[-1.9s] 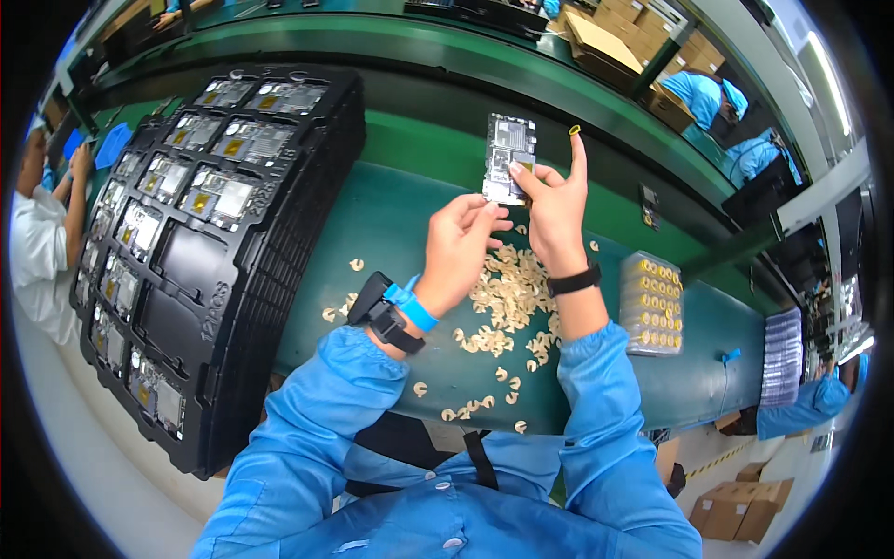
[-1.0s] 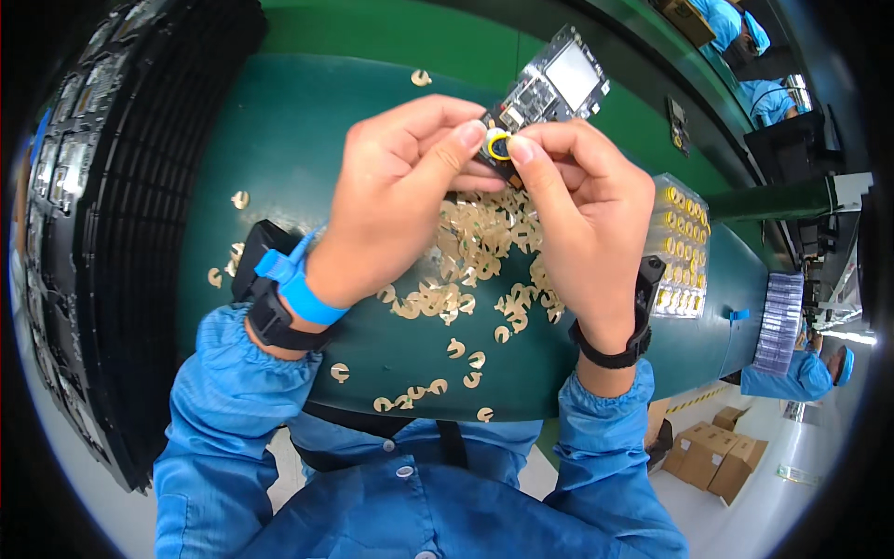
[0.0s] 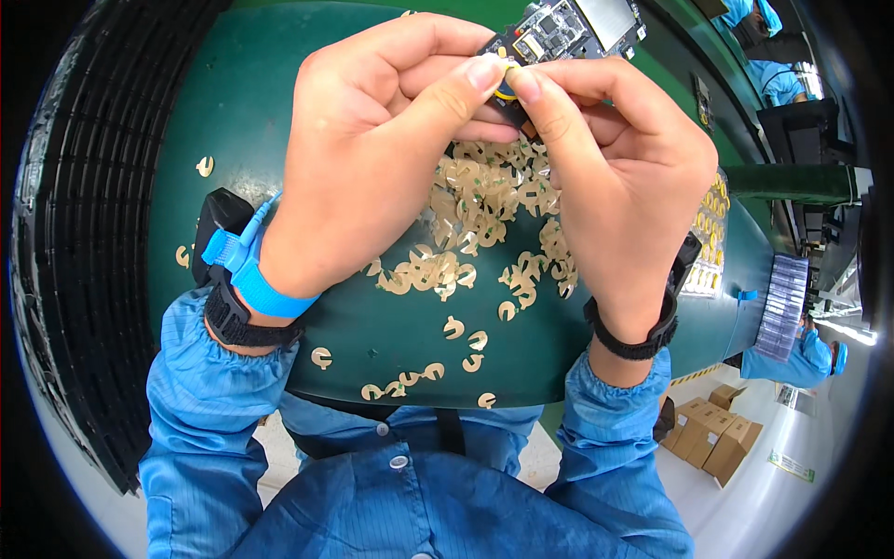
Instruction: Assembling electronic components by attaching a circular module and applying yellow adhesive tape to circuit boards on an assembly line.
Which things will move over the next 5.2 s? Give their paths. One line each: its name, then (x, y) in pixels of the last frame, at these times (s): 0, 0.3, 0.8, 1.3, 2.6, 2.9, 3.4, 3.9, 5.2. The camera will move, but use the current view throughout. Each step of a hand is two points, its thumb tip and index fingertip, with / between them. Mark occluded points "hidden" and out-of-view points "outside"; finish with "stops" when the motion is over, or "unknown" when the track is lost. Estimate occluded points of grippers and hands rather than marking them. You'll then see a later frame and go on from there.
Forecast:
black circuit board with silver shield: (562, 35) (556, 34) (554, 30) (553, 32) outside outside (570, 0) (730, 54) (730, 54)
yellow adhesive tape ring: (507, 82) (505, 80) (494, 69) (489, 56) (499, 27) (450, 9) (547, 6) (728, 65) (728, 65)
left hand: (494, 65)/(506, 44) (498, 67)/(508, 32) (462, 57)/(485, 33) (438, 45)/(464, 9) (476, 62)/(489, 20) (470, 45)/(482, 20) (453, 57)/(441, 26) (444, 63)/(459, 63) (486, 78)/(500, 99)
right hand: (531, 88)/(535, 74) (535, 85)/(540, 71) (531, 83)/(534, 53) (545, 86)/(525, 49) (525, 103)/(517, 53) (538, 57)/(561, 77) (573, 3)/(587, 9) (718, 238)/(721, 231) (532, 86)/(533, 71)

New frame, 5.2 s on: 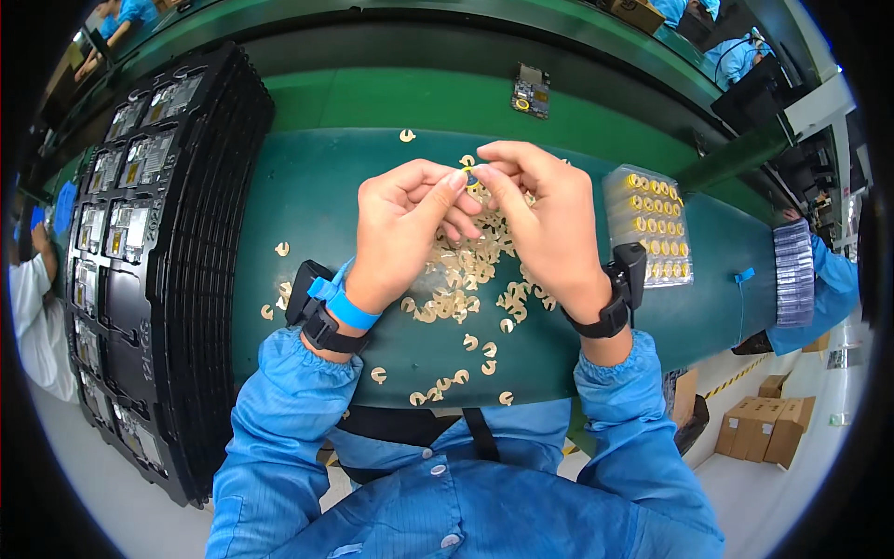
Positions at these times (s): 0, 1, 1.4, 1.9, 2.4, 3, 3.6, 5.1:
black circuit board with silver shield: (128, 231) (128, 231) (128, 231) (128, 231) (128, 231) (128, 231) (128, 231) (151, 159)
yellow adhesive tape ring: (467, 170) (462, 174) (471, 175) (459, 168) (477, 172) (467, 175) (519, 148) (438, 125)
left hand: (459, 176)/(471, 185) (454, 176)/(462, 172) (462, 178)/(477, 174) (444, 167)/(455, 156) (462, 182)/(466, 172) (459, 180)/(464, 179) (450, 170)/(440, 127) (179, 154)/(163, 126)
right hand: (485, 175)/(486, 163) (479, 190)/(476, 184) (479, 198)/(481, 187) (494, 162)/(481, 196) (490, 174)/(481, 175) (480, 185)/(482, 168) (516, 153)/(517, 151) (443, 193)/(454, 132)

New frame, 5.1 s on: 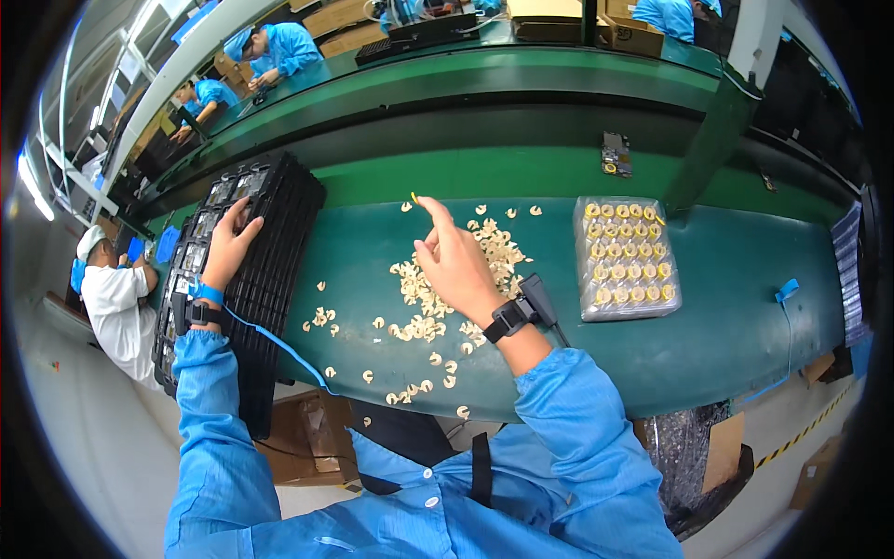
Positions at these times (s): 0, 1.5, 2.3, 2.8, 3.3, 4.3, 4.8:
black circuit board with silver shield: (240, 219) (220, 253) (435, 202) (427, 196) (433, 204) (431, 213) (422, 214)
yellow adhesive tape ring: (413, 197) (425, 200) (509, 151) (438, 219) (436, 238) (434, 239) (428, 234)
left hand: (261, 219)/(250, 200) (212, 261)/(222, 238) (421, 208)/(437, 210) (416, 227)/(438, 221) (416, 233)/(441, 225) (417, 235)/(441, 226) (413, 233)/(434, 219)
right hand: (423, 245)/(428, 201) (432, 248)/(435, 202) (455, 211)/(513, 158) (450, 220)/(450, 217) (448, 234)/(449, 234) (443, 233)/(446, 232) (436, 231)/(434, 225)

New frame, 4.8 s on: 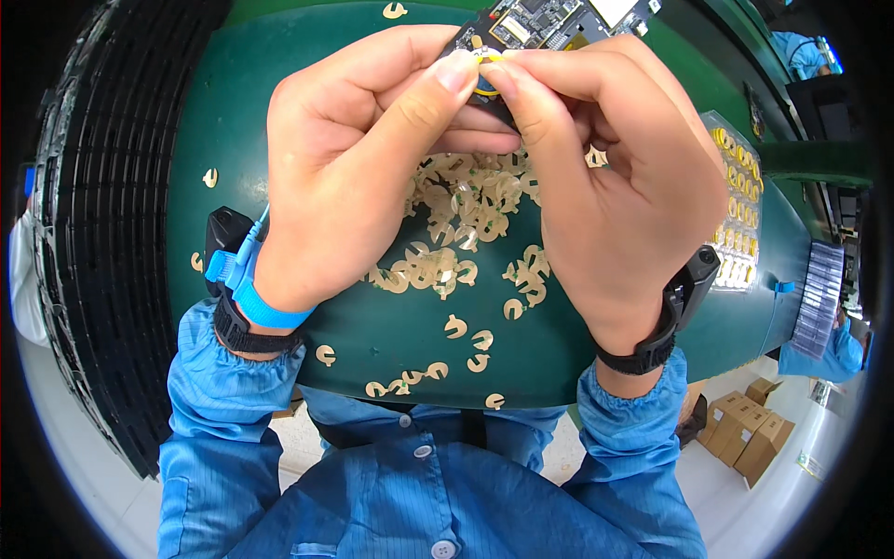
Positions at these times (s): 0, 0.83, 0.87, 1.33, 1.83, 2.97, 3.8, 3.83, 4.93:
black circuit board with silver shield: (552, 24) (558, 17) (559, 17) (577, 17) (548, 18) (532, 22) (527, 20) (526, 16) outside
yellow adhesive tape ring: (487, 75) (473, 54) (474, 53) (478, 52) (466, 55) (448, 56) (440, 45) (438, 41) outside
left hand: (453, 66)/(494, 42) (404, 48)/(460, 10) (401, 49)/(456, 11) (413, 57)/(469, 14) (429, 67)/(486, 22) (405, 50)/(465, 28) (436, 49)/(468, 34) (433, 48)/(463, 35) (329, 14)/(317, 7)
right hand: (519, 74)/(523, 60) (517, 76)/(500, 32) (519, 75)/(500, 31) (505, 70)/(483, 25) (514, 77)/(485, 36) unknown

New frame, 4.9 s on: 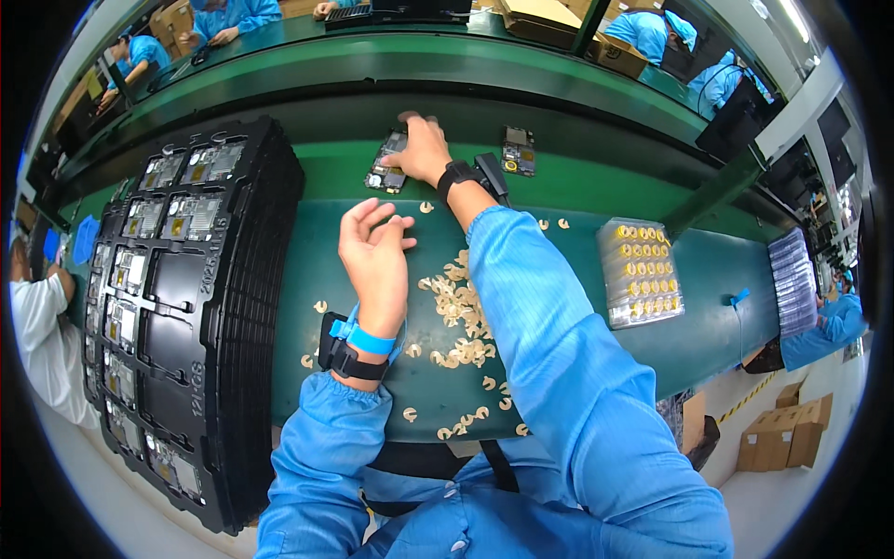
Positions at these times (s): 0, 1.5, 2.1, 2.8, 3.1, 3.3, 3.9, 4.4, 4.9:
black circuit board with silver shield: (391, 161) (484, 216) (495, 213) (490, 217) (504, 217) (500, 219) stops
yellow adhesive tape ring: hidden (583, 266) (475, 242) (475, 243) (478, 240) (476, 240) (483, 241) (486, 246) (475, 245)
left hand: (397, 209)/(382, 199) (452, 242)/(459, 231) (467, 245)/(470, 240) (469, 245)/(474, 239) (477, 248)/(485, 243) (467, 245)/(476, 240) (474, 249)/(478, 243) (476, 250)/(484, 250) (467, 247)/(479, 243)
right hand: (390, 156)/(410, 118) (599, 264)/(600, 263) (492, 243)/(499, 242) (492, 257)/(494, 251) (491, 259)/(491, 253) (498, 256)/(501, 250) (501, 252)/(499, 235) stops

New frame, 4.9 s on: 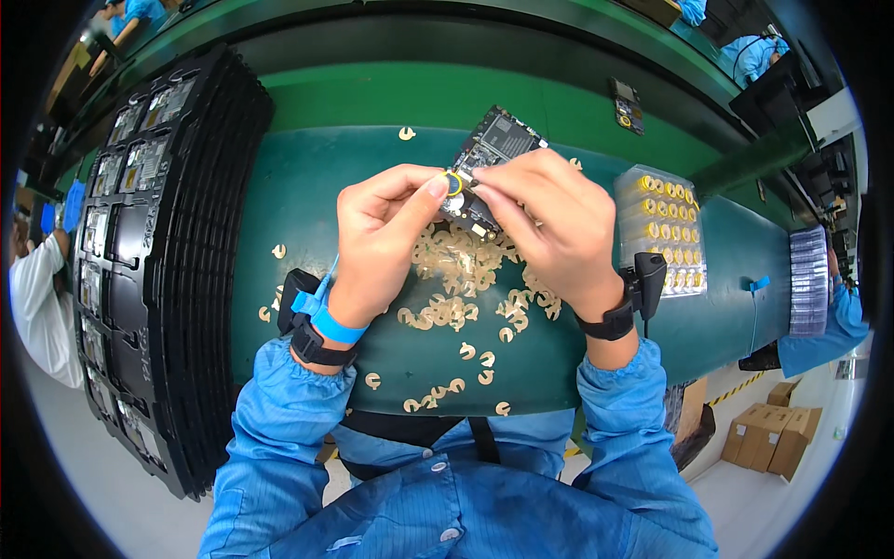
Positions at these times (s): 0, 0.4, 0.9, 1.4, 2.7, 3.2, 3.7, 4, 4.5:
black circuit board with silver shield: (492, 157) (496, 156) (510, 150) (506, 154) (499, 157) (493, 155) (486, 153) (475, 152) (497, 101)
yellow adhesive tape ring: (454, 183) (468, 179) (470, 194) (470, 193) (468, 190) (460, 187) (455, 184) (451, 176) (465, 134)
left hand: (443, 186)/(461, 181) (458, 191)/(475, 175) (446, 179)/(460, 163) (448, 181)/(462, 162) (453, 187)/(457, 153) (445, 184)/(447, 150) (436, 182)/(441, 149) (436, 175)/(440, 143) (437, 159)/(432, 125)
right hand: (489, 199)/(489, 177) (485, 188)/(491, 177) (488, 192)/(497, 190) (484, 191)/(494, 188) (484, 190)/(491, 183) (483, 196)/(476, 181) (488, 198)/(472, 179) (488, 188)/(487, 157) (504, 127)/(536, 91)

